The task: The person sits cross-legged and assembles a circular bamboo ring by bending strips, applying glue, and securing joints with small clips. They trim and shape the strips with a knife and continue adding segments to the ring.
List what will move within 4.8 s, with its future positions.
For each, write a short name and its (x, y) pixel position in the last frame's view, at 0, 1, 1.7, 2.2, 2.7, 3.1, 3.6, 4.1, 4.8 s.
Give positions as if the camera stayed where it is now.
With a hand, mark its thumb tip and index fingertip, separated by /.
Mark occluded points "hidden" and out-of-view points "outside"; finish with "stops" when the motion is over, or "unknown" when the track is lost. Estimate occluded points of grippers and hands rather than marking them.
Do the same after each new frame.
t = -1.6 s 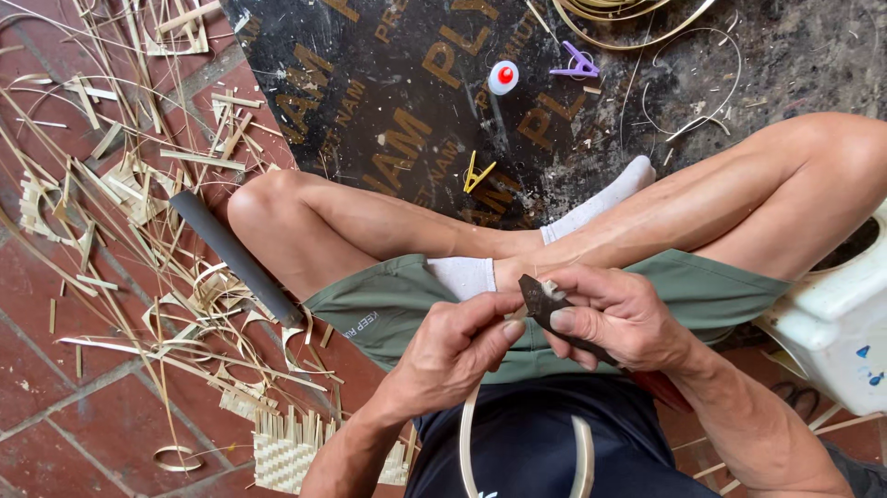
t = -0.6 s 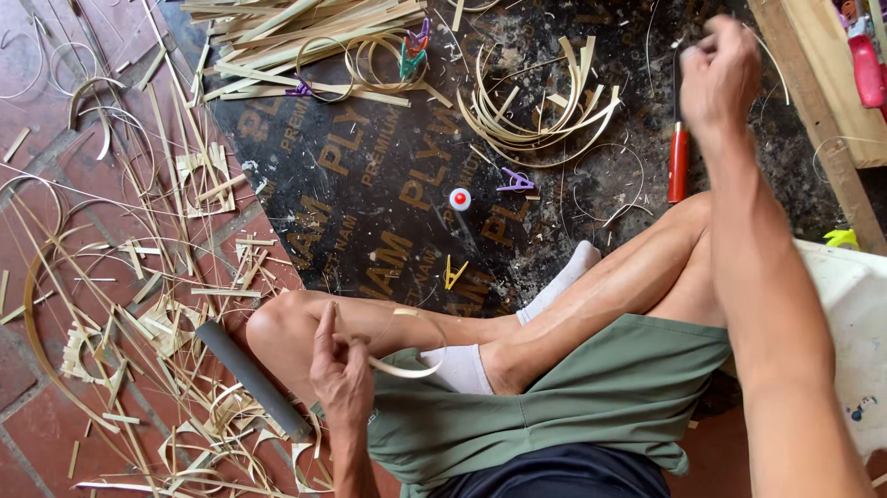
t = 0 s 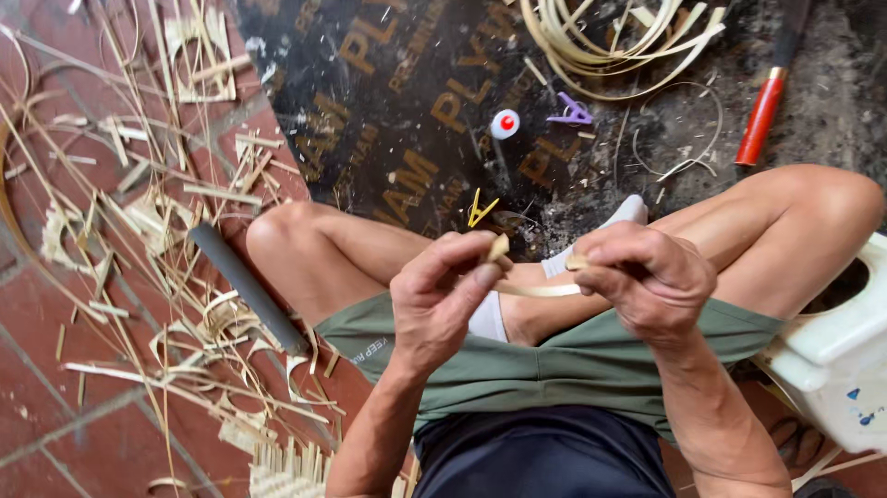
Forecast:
bamboo strip ring: (538, 289) (518, 320) (517, 335) (511, 335) (513, 330) (498, 315) (478, 284) (486, 255) (423, 264)
left hand: (491, 273)/(490, 243) (489, 345)/(484, 327) (504, 362)/(502, 336) (501, 364)/(496, 343) (507, 360)/(500, 342) (498, 354)/(498, 337) (481, 341)/(492, 314) (491, 309)/(480, 293) (444, 287)/(414, 257)
right hand: (586, 274)/(599, 256) (553, 331)/(549, 313) (546, 348)/(536, 330) (536, 349)/(526, 332) (545, 346)/(538, 329) (537, 347)/(530, 332) (515, 324)/(515, 305) (509, 303)/(501, 299) (451, 299)/(448, 278)

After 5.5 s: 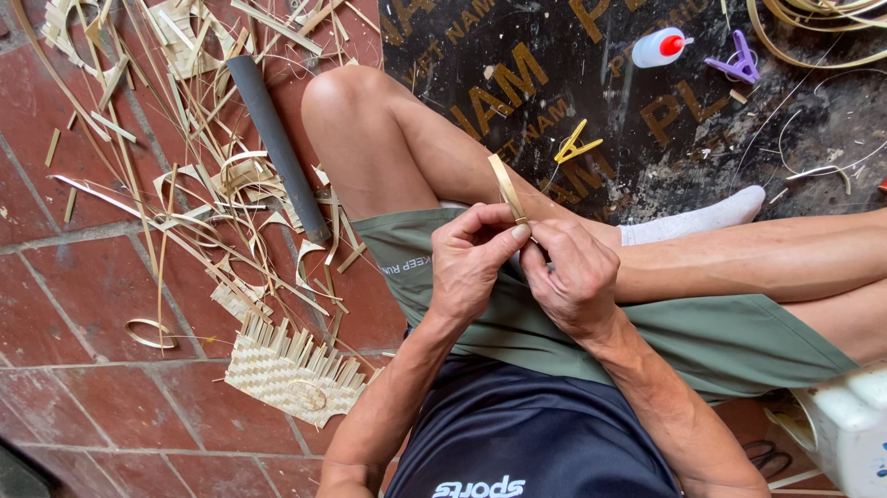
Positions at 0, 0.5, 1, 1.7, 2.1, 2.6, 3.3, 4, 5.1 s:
bamboo strip ring: (507, 190) (505, 193) (510, 192) (500, 183) (530, 175) (548, 172) (573, 182) (590, 180) (547, 161)
glue bottle with red cap: (658, 47) (658, 47) (658, 47) (658, 47) (663, 40) (696, 228) (737, 258) (746, 267) (668, 11)
left hand: (521, 230)/(520, 218) (517, 234)/(517, 218) (525, 232)/(525, 218) (517, 220)/(515, 197) (543, 225)/(539, 187) (563, 226)/(559, 183) (583, 240)/(588, 194) (604, 240)/(607, 193) (551, 199)/(552, 160)
right hand: (528, 235)/(533, 224) (524, 239)/(527, 225) (530, 238)/(533, 226) (621, 166)/(624, 151) (635, 53)/(674, 6) (674, 237)/(719, 190) (723, 275)/(755, 205) (743, 276)/(742, 209) (625, 35)/outside

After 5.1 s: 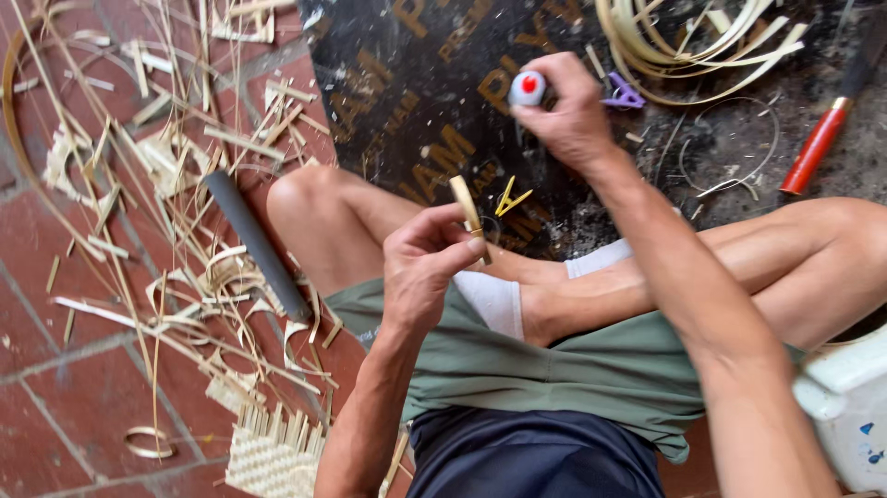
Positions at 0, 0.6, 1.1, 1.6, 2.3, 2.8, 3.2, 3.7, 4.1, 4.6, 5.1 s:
bamboo strip ring: (468, 212) (475, 177) (504, 196) (495, 198) (511, 254) (504, 248) (502, 257) (504, 259) (494, 241) (547, 282) (548, 307)
glue bottle with red cap: (527, 90) (504, 83) stops
purple clip: (622, 94) (591, 149) (553, 213) (537, 229) (577, 296) (571, 295) (574, 300) (577, 302) (562, 269) (536, 227) (518, 236)
left hand: (477, 242)/(473, 210) (491, 219)/(484, 185) (518, 244)/(515, 208) (514, 250)/(512, 213) (533, 313)/(530, 310) (531, 314)/(524, 295) (523, 321)/(521, 299) (529, 323)/(524, 304) (525, 298)/(510, 274) (484, 288)/(483, 249) (516, 294)/(524, 247)
right hand: (518, 105)/(530, 78) (596, 112)/(615, 115) (597, 210)/(605, 190) (581, 231)/(582, 172) (610, 312)/(575, 263) (591, 316)/(574, 265) (599, 316)/(573, 273) (596, 325)/(577, 272) (573, 299)/(572, 243) (591, 270)/(582, 250) (575, 281)/(577, 255)

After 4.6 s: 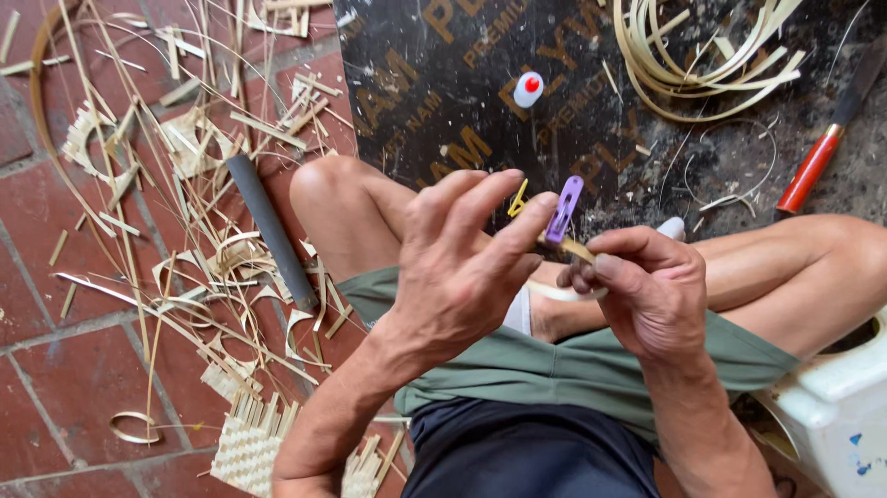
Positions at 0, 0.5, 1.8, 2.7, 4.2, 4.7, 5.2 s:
bamboo strip ring: (568, 266) (561, 287) (529, 252) (549, 241) (531, 251) (532, 254) (520, 217)
purple clip: (564, 210) (539, 215) (521, 179) (519, 183) (497, 192) (506, 191) (522, 197)
left hand: (512, 265)/(520, 222) (538, 276)/(550, 231) (524, 214)/(530, 189) (526, 203)/(519, 191) (517, 218)/(514, 209) (518, 219)/(513, 208) (497, 196)/(500, 185)
right hand: (605, 261)/(597, 243) (593, 268)/(596, 243) (546, 214)/(565, 223) (612, 170)/(610, 158) (639, 205)/(625, 191) (593, 224)/(565, 237) (542, 239)/(555, 182)

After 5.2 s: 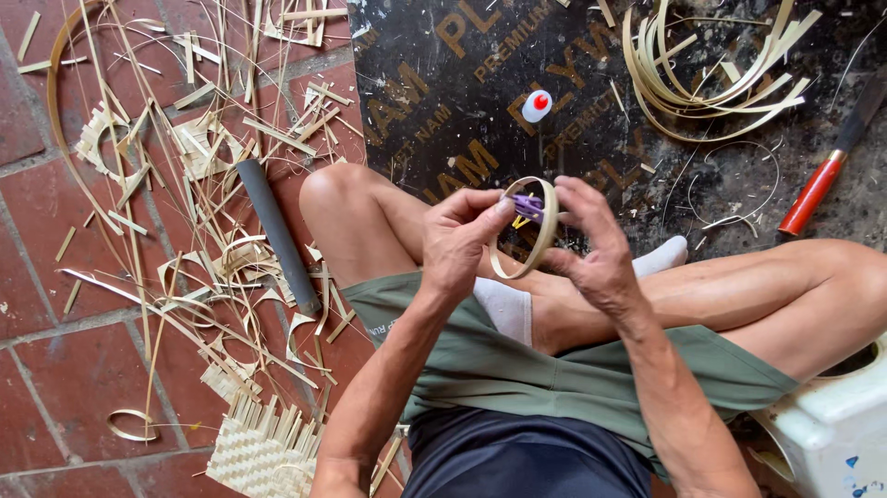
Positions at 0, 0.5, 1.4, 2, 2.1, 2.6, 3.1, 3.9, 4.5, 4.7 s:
bamboo strip ring: (524, 227) (561, 56) outside outside outside hidden hidden hidden hidden hidden
purple clip: (527, 208) (600, 58) outside hidden hidden hidden hidden hidden hidden hidden
bamboo strip ring: hidden hidden (747, 141) (597, 248) (588, 246) (642, 280) (578, 299) (575, 309) (581, 293) (578, 289)
left hand: (503, 207)/(506, 196) (476, 169)/(490, 161) (493, 179)/(497, 196) (530, 195)/(548, 187) (532, 205)/(545, 199) (492, 225)/(500, 218) (548, 307)/(548, 291) (559, 334)/(564, 319) (569, 333)/(577, 318) (565, 328)/(565, 315)
right hand: (546, 250)/(561, 194) (614, 52)/(620, 72) (661, 109)/(667, 132) (599, 257)/(603, 247) (594, 259)/(603, 247) (695, 272)/(702, 252) (609, 315)/(612, 302) (592, 337)/(595, 322) (593, 323)/(607, 327) (586, 321)/(604, 323)

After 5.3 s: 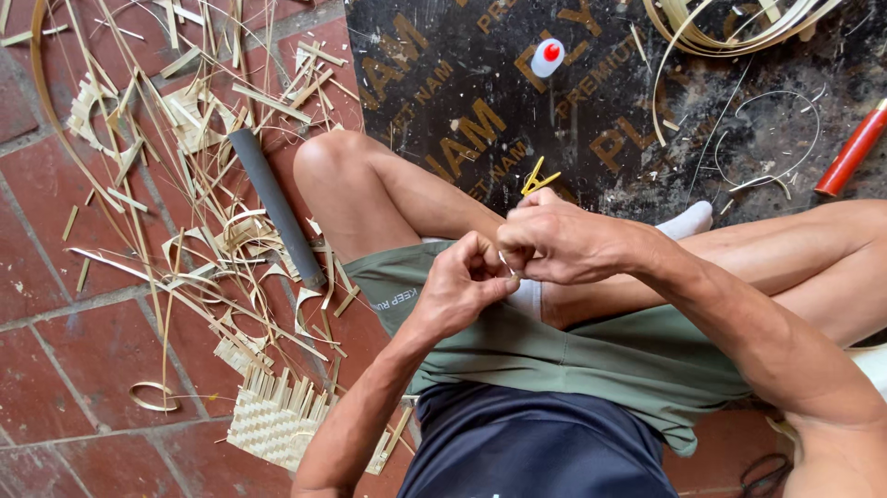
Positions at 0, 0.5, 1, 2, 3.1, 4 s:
glue bottle with red cap: (547, 57) (547, 57) (547, 57) (603, 159) (587, 202) (639, 121)
bamboo strip ring: (509, 263) (513, 243) (505, 241) (497, 165) (507, 164) (509, 169)
left hand: (517, 278)/(497, 266) (509, 280)/(504, 256) (508, 282)/(505, 265) (516, 211)/(511, 176) (534, 207)/(528, 166) (523, 208)/(521, 172)
right hand: (517, 271)/(523, 267) (525, 271)/(520, 273) (509, 277)/(514, 284) (585, 184)/(613, 129) (623, 221)/(597, 179) (618, 138)/(641, 91)

